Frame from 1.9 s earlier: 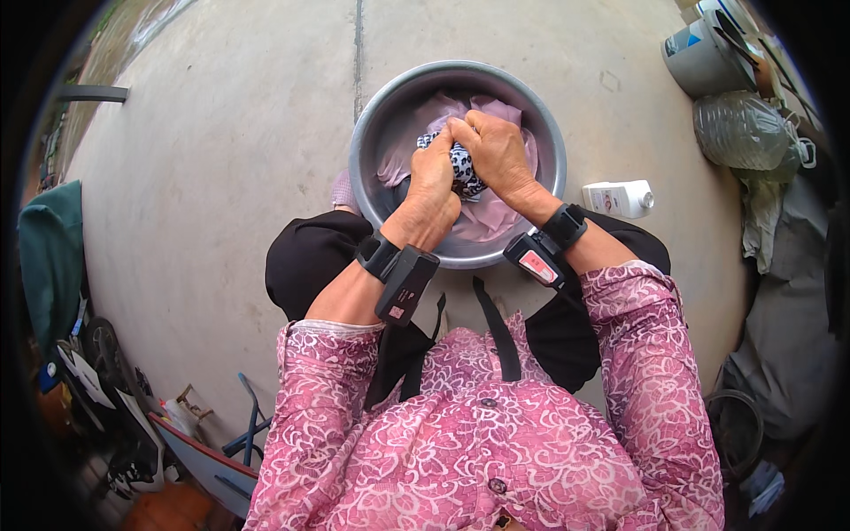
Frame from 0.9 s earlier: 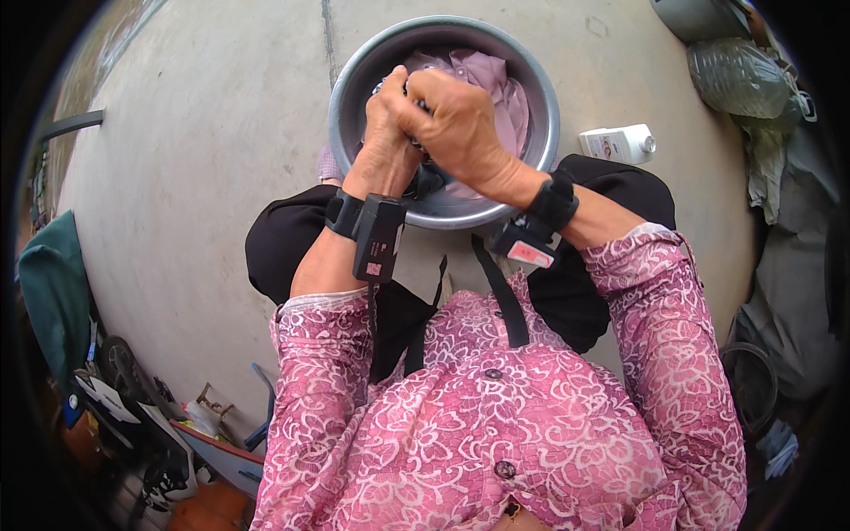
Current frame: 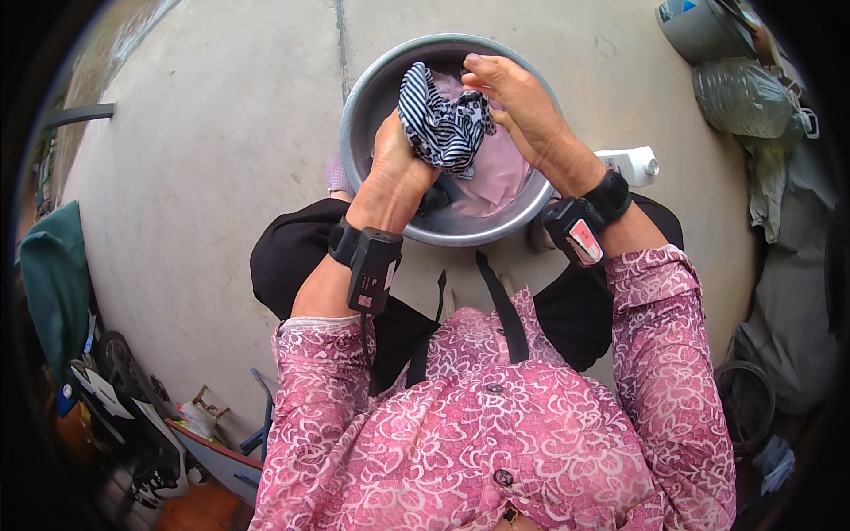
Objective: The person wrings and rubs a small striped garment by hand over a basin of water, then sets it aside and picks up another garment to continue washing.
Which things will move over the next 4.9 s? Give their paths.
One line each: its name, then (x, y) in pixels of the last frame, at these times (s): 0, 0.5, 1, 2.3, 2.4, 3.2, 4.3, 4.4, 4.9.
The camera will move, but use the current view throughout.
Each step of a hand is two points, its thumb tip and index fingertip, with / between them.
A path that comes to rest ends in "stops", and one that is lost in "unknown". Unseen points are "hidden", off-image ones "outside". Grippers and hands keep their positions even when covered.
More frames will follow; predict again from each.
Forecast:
leopard-print and striped garment: (445, 122) (460, 120) (460, 134) (441, 113) (441, 113) (412, 114) (444, 126) (422, 119) (404, 122)
left hand: (419, 91)/(443, 90) (438, 104)/(447, 105) (445, 104)/(462, 104) (436, 85)/(439, 74) (424, 77)/(432, 70) (371, 79)/(407, 85) (384, 68)/(423, 68) (348, 69)/(389, 63) (325, 98)/(361, 84)
right hand: (475, 61)/(466, 76) (467, 86)/(471, 73) (445, 91)/(446, 84) (429, 52)/(433, 36) (436, 49)/(438, 33) (397, 115)/(416, 119) (451, 49)/(432, 62) (475, 70)/(451, 55) (456, 161)/(440, 145)

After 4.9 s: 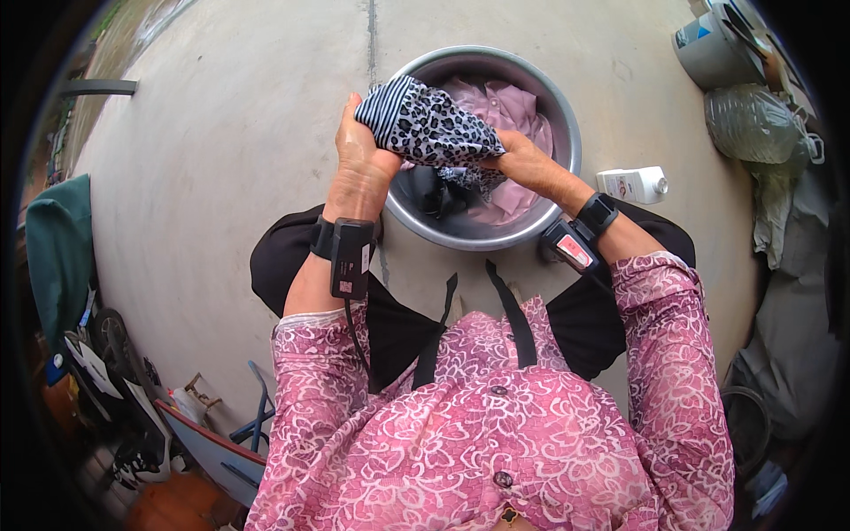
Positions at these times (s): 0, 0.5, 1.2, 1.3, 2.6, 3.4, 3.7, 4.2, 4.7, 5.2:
leopard-print and striped garment: (429, 127) (450, 186) (443, 187) (418, 173) (465, 184) (426, 174) (453, 176) (475, 177) (463, 188) (437, 178)
left hand: (355, 97)/(390, 87) (412, 150)/(459, 166) (419, 152)/(431, 154) (412, 150)/(423, 158) (425, 151)/(434, 151) (417, 159)/(428, 156) (399, 137)/(420, 137) (408, 136)/(436, 144) (433, 150)/(455, 154) (421, 144)/(445, 157)
right hand: (475, 169)/(461, 152) (464, 196)/(428, 171) (423, 166)/(442, 168) (407, 203)/(425, 199) (480, 153)/(474, 157) (424, 173)/(422, 166) (474, 166)/(476, 153) (487, 146)/(488, 127) (455, 185)/(458, 161) (415, 197)/(433, 191)

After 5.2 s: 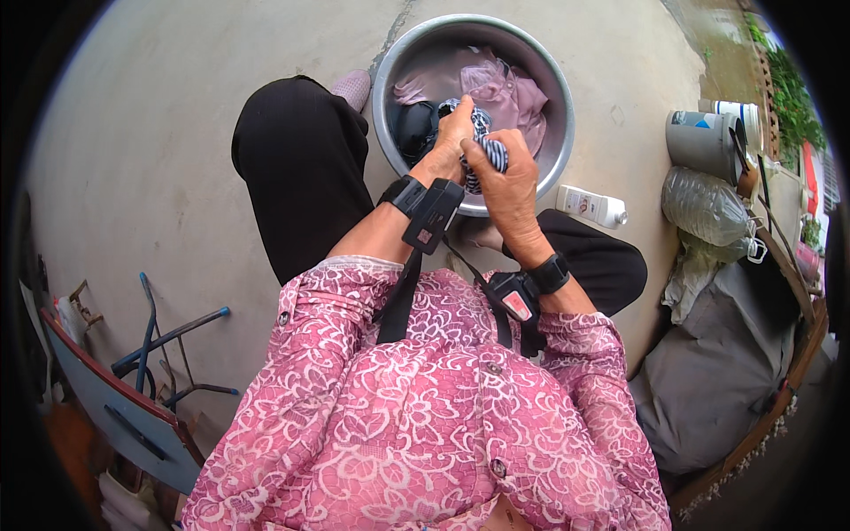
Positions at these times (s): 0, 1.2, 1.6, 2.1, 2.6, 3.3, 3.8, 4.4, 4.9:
leopard-print and striped garment: (481, 135) (495, 155) (491, 145) (504, 154) (503, 144) (456, 129) (484, 152) (534, 157) (544, 160)
left hand: (469, 96)/(485, 119) (478, 103)/(490, 118) (488, 113)/(503, 125) (489, 112)/(505, 121) (477, 110)/(490, 116) (468, 116)/(486, 126) (468, 108)/(491, 120) (480, 126)/(494, 162) (503, 121)/(512, 125)
right hand: (468, 144)/(485, 146) (509, 142)/(507, 128) (499, 112)/(506, 107) (518, 116)/(519, 111) (542, 133)/(537, 119) (458, 130)/(476, 130) (521, 171)/(537, 148) (556, 173)/(558, 146) (600, 166)/(590, 150)

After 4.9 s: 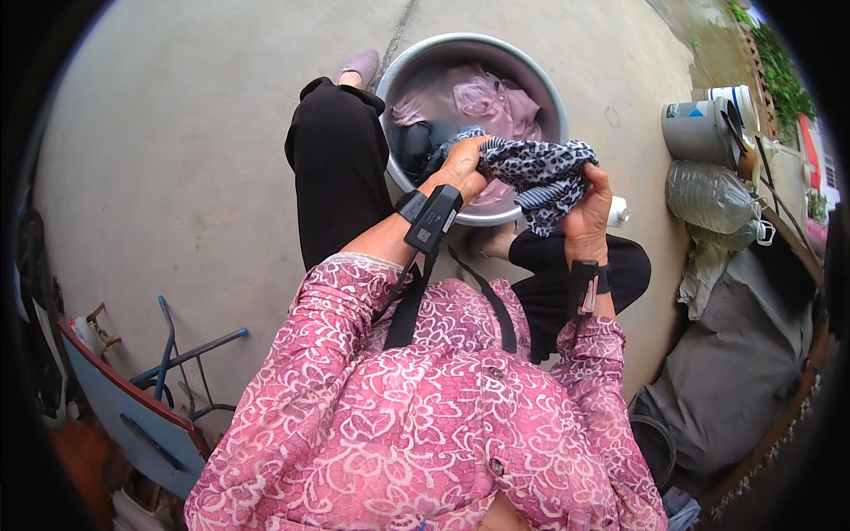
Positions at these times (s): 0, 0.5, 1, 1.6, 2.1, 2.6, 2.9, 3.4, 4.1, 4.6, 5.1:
leopard-print and striped garment: (534, 167) (474, 154) (483, 160) (504, 159) (477, 177) (492, 167) (478, 160) (442, 154) (436, 155) (470, 151) (467, 150)
left hand: (492, 134)/(502, 137) (477, 142)/(495, 153) (474, 138)/(490, 147) (452, 123)/(468, 124) (426, 118)/(445, 119) (441, 122)/(450, 126) (476, 132)/(482, 136) (421, 146)/(436, 142) (419, 153)/(435, 147) (450, 143)/(466, 136) (469, 142)/(482, 145)
right hand: (587, 166)/(576, 152) (475, 154)/(492, 147) (485, 143)/(500, 145) (561, 164)/(550, 165) (519, 243)/(511, 225) (555, 189)/(554, 169) (486, 157)/(477, 131) (520, 145)/(503, 150) (482, 137)/(469, 148) (497, 145)/(495, 138) (473, 139)/(482, 140)

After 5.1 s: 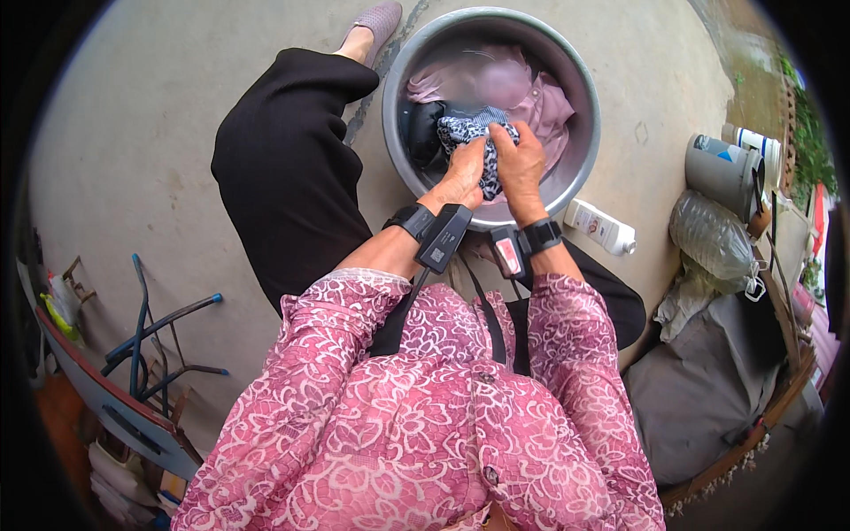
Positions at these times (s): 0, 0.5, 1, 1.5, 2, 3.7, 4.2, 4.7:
leopard-print and striped garment: (481, 141) (484, 142) (481, 143) (485, 142) (478, 137) (481, 148) (480, 173) (467, 171)
left hand: (484, 133)/(497, 138) (491, 132)/(504, 138) (497, 141)/(512, 145) (503, 136)/(512, 142) (495, 135)/(509, 142) (515, 159)/(504, 164) (475, 174)/(481, 182) (453, 165)/(457, 153)
right hand: (491, 133)/(500, 134) (501, 120)/(511, 126) (509, 126)/(517, 129) (507, 137)/(514, 139) (493, 154)/(502, 150) (535, 159)/(522, 164) (492, 191)/(501, 178) (464, 211)/(469, 176)

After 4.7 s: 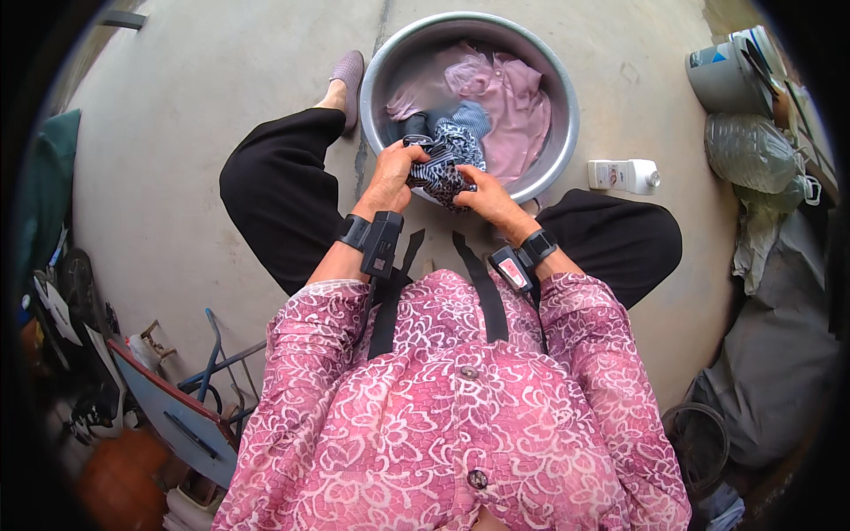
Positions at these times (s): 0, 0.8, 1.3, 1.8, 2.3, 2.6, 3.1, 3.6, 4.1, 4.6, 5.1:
leopard-print and striped garment: (446, 159) (492, 151) (494, 169) (476, 137) (464, 146) (457, 152) (470, 134) (450, 126) (446, 119) (442, 118) (449, 121)
left hand: (427, 156)/(427, 145) (482, 114)/(489, 126) (455, 108)/(485, 121) (437, 123)/(438, 119) (451, 163)/(449, 163) (442, 166)/(444, 168) (458, 148)/(465, 148) (458, 112)/(471, 130) (454, 112)/(473, 125) (447, 127)/(463, 134) (446, 127)/(462, 133)
right hand: (458, 196)/(456, 166) (508, 143)/(513, 122) (538, 178)/(524, 174) (544, 146)/(526, 136) (506, 155)/(509, 126) (500, 174)/(503, 158) (512, 138)/(503, 125) (456, 145)/(466, 140) (447, 133)/(462, 128) (442, 131)/(457, 129) (445, 122)/(458, 120)

